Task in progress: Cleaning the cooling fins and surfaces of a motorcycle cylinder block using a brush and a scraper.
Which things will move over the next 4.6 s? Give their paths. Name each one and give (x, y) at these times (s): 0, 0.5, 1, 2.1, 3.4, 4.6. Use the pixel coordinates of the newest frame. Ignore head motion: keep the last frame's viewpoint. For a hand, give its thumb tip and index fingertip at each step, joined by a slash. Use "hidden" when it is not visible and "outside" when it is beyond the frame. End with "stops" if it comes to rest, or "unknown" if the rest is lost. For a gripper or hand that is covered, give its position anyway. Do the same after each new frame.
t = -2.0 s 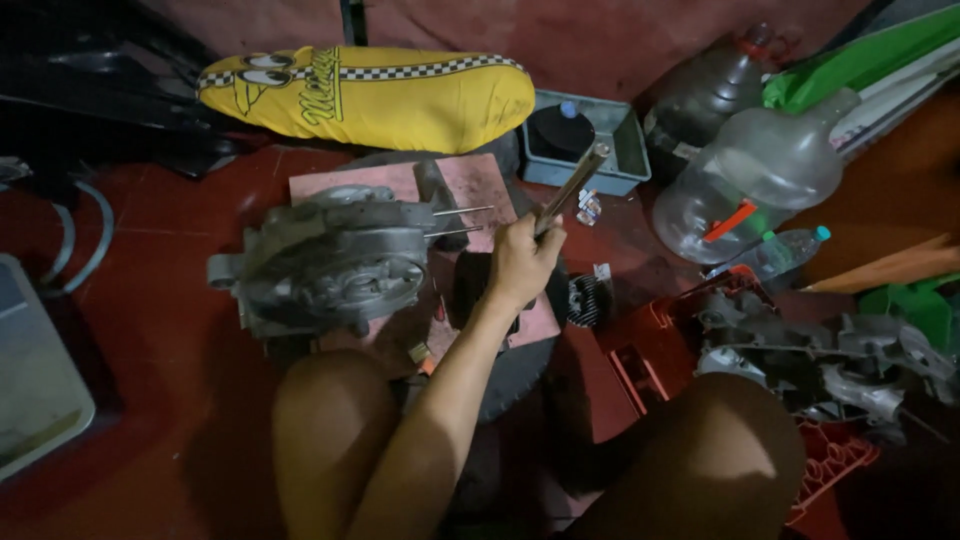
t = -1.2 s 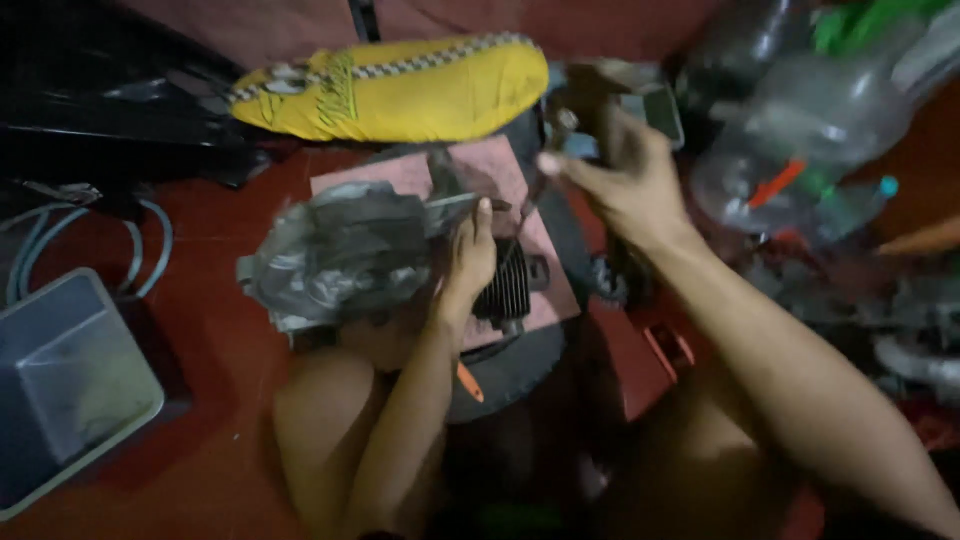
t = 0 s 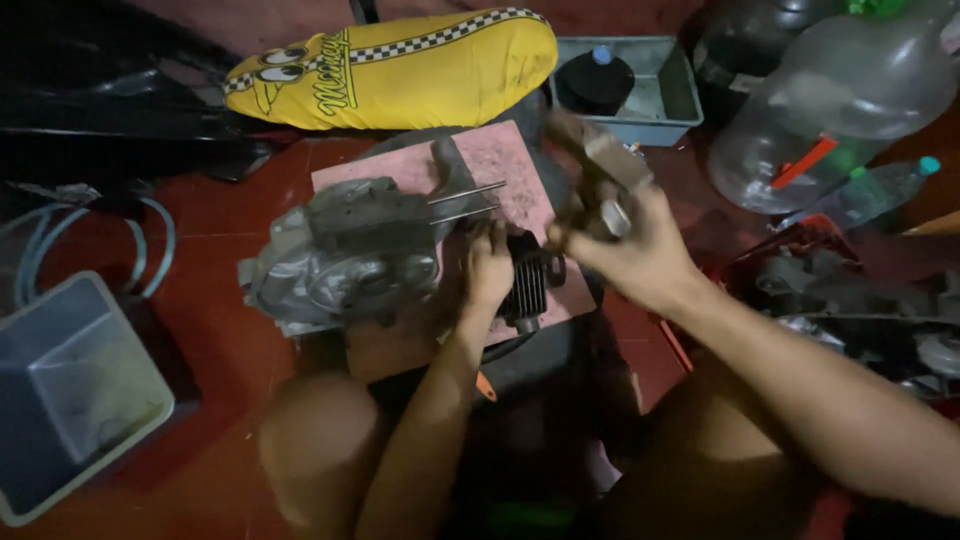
long screwdriver with metallic yellow handle: (578, 233) (625, 232) (550, 127) (567, 138) (556, 138) (543, 147)
hammer with wooden handle: (600, 180) (679, 197) (585, 98) (599, 130) (593, 124) (741, 92)
left hand: (506, 225)/(513, 231) (520, 220)/(525, 233) (518, 224)/(525, 237) (518, 239)/(522, 243) (521, 253)/(522, 248) (533, 249)/(533, 252)
right hand: (535, 238)/(573, 221) (633, 214)/(635, 218) (552, 99)/(564, 99) (567, 128)/(578, 124) (551, 134)/(578, 133) (711, 64)/(718, 55)

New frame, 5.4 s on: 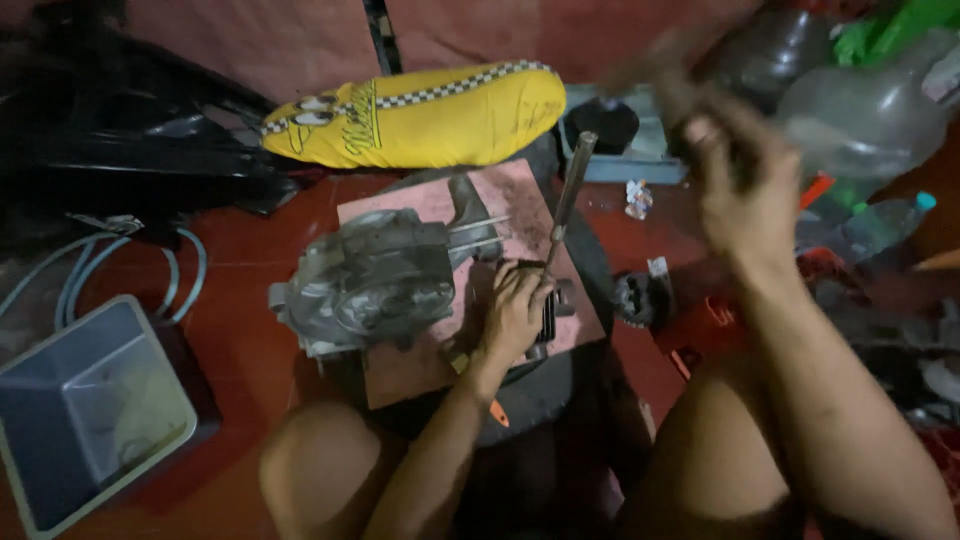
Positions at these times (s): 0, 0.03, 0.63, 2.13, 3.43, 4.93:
long screwdriver with metallic yellow handle: (567, 207) (566, 205) (566, 211) (563, 201) (559, 206) (529, 200)
hammer with wooden handle: (690, 105) (702, 94) (661, 134) (591, 153) (571, 188) (631, 195)
left hand: (548, 287)/(550, 283) (548, 287)/(549, 284) (547, 292)/(548, 284) (529, 279)/(522, 266) (519, 280)/(521, 275) (540, 281)/(536, 270)
right hand: (699, 132)/(707, 98) (707, 125)/(718, 88) (692, 149)/(690, 114) (552, 168)/(563, 160) (542, 222)/(544, 216) (620, 214)/(635, 195)

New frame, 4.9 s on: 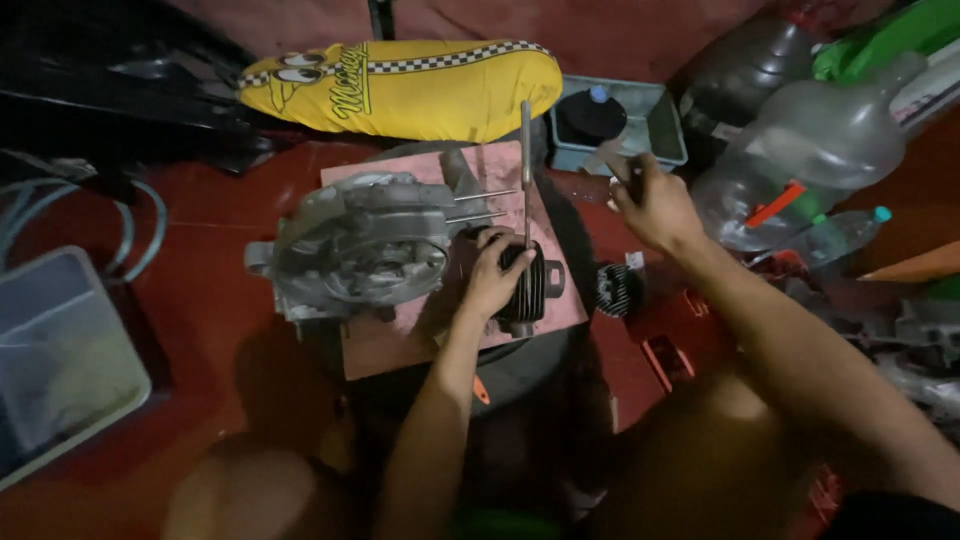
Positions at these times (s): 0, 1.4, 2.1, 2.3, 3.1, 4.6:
hammer with wooden handle: (627, 174) (577, 293) (581, 281) (577, 287) (573, 290) (556, 116)
right hand: (615, 192)/(629, 175) (580, 297)/(584, 292) (584, 290)/(591, 284) (583, 291)/(589, 286) (578, 296)/(587, 292) (527, 136)/(542, 136)

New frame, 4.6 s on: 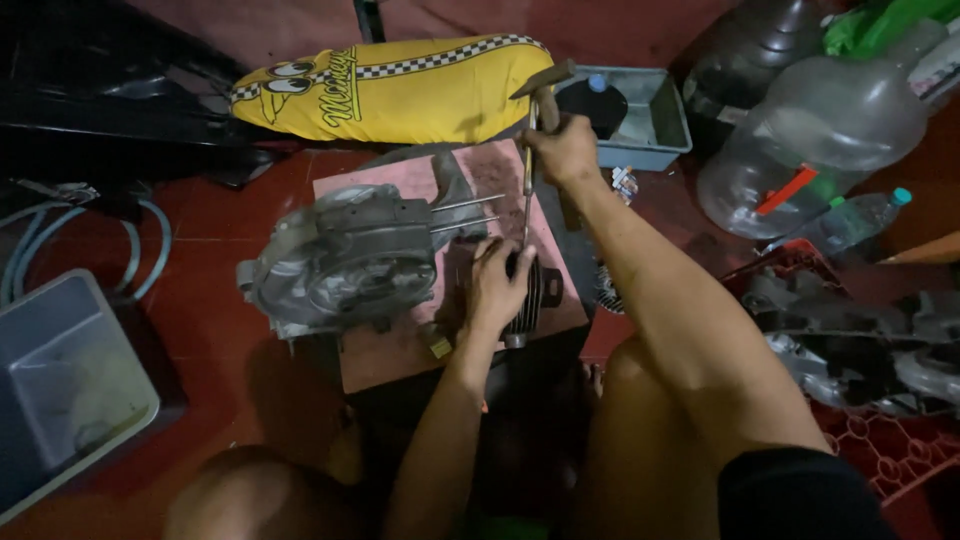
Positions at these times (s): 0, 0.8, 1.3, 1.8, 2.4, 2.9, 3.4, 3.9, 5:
long screwdriver with metallic yellow handle: (530, 165) (572, 216) (590, 228) (583, 210) (542, 168) (547, 179) (573, 241) (564, 177) (531, 184)
hammer with wooden handle: (550, 117) (637, 172) (620, 220) (639, 176) (551, 144) (563, 147) (616, 218) (599, 138) (585, 151)
left hand: (530, 249)/(524, 260) (518, 238)/(534, 267) (531, 240)/(534, 258) (530, 236)/(541, 260) (530, 237)/(536, 262) (519, 238)/(519, 245) (527, 243)/(528, 259) (539, 250)/(537, 262) (548, 258)/(533, 247)
right hand: (521, 138)/(537, 137) (566, 190)/(593, 178) (596, 234)/(614, 198) (594, 193)/(610, 164) (532, 160)/(544, 140) (545, 161)/(552, 135) (614, 223)/(604, 212) (593, 159)/(601, 134) (576, 165)/(586, 166)

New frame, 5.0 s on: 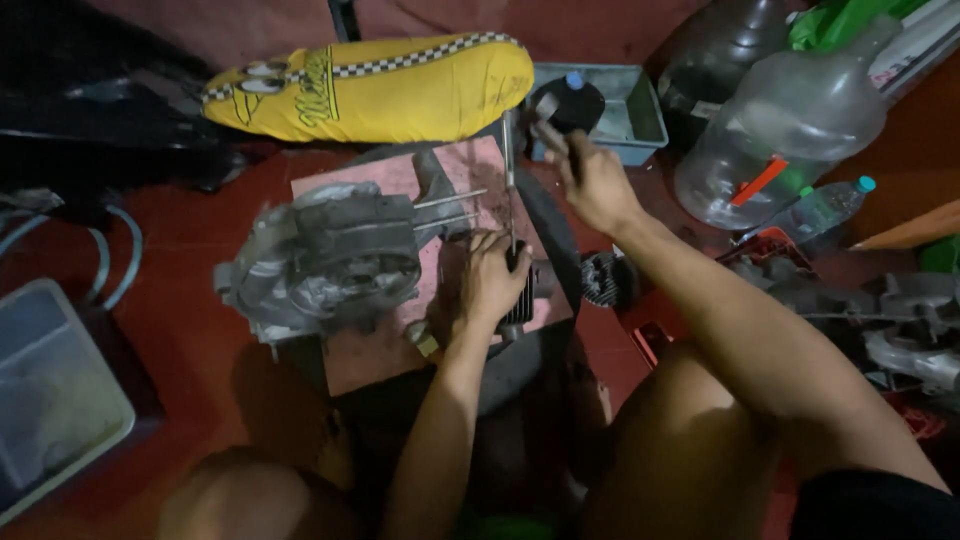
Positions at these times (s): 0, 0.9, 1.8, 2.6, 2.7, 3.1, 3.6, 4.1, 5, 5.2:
long screwdriver with metallic yellow handle: (510, 177) (549, 144) (560, 157) (575, 157) (579, 161) (570, 170) (576, 197) (580, 204) stops
hammer with wooden handle: (561, 143) (612, 107) (657, 129) (683, 92) (679, 80) (722, 51) (728, 46) (733, 60) (712, 80) (783, 48)
left hand: (530, 250)/(514, 239) (530, 236)/(535, 223) (548, 248)/(557, 242) (548, 246)/(556, 244) (549, 248)/(557, 248) (548, 260)/(555, 254) (550, 266)/(557, 255) (555, 262)/(552, 263) stops
right hand: (553, 156)/(563, 157) (599, 115)/(603, 119) (597, 131)/(629, 101) (664, 91)/(677, 58) (667, 87)/(676, 65) (706, 74)/(733, 25) (735, 67)/(740, 30) (742, 83)/(753, 52) (730, 91)/(770, 73) (774, 72)/(795, 35)

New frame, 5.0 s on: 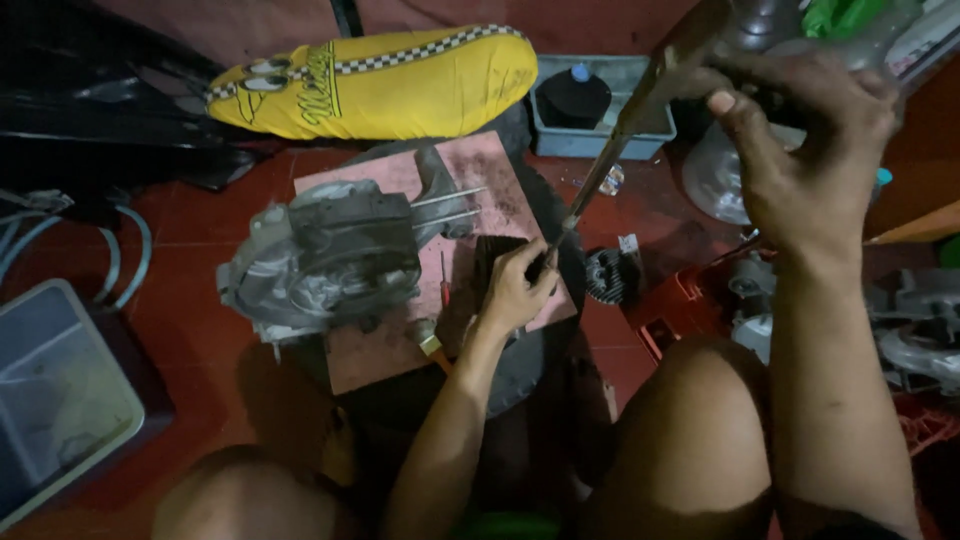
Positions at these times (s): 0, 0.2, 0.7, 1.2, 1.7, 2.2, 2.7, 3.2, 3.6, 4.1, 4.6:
long screwdriver with metallic yellow handle: (579, 206) (580, 205) (578, 199) (576, 202) (577, 202) (564, 175) (555, 164) (552, 161) (555, 166) (553, 177) (558, 170)
hammer with wooden handle: (705, 75) (776, 41) (724, 49) (704, 68) (662, 123) (625, 96) (593, 86) (587, 88) (592, 93) (580, 97) (582, 87)
small red screwdriver: (444, 283) (444, 283) (444, 283) (444, 283) (444, 283) (444, 283) (444, 283) (444, 283) (444, 283) (459, 274) (473, 265)
left hand: (551, 264)/(550, 261) (553, 264)/(550, 262) (553, 263)/(551, 260) (548, 266)/(549, 260) (552, 261)/(546, 265) (558, 248)/(547, 242) (561, 254)/(549, 241) (560, 255)/(548, 241) (545, 250)/(539, 232) (458, 297)/(451, 276) (469, 297)/(458, 273)
right hand: (724, 86)/(764, 68) (767, 67)/(789, 27) (726, 75)/(755, 42) (739, 83)/(764, 45) (602, 156)/(657, 169) (584, 87)/(597, 59) (561, 76)/(561, 89) (556, 77)/(556, 95) (560, 87)/(564, 100) (556, 101)/(569, 116) (559, 97)/(575, 115)

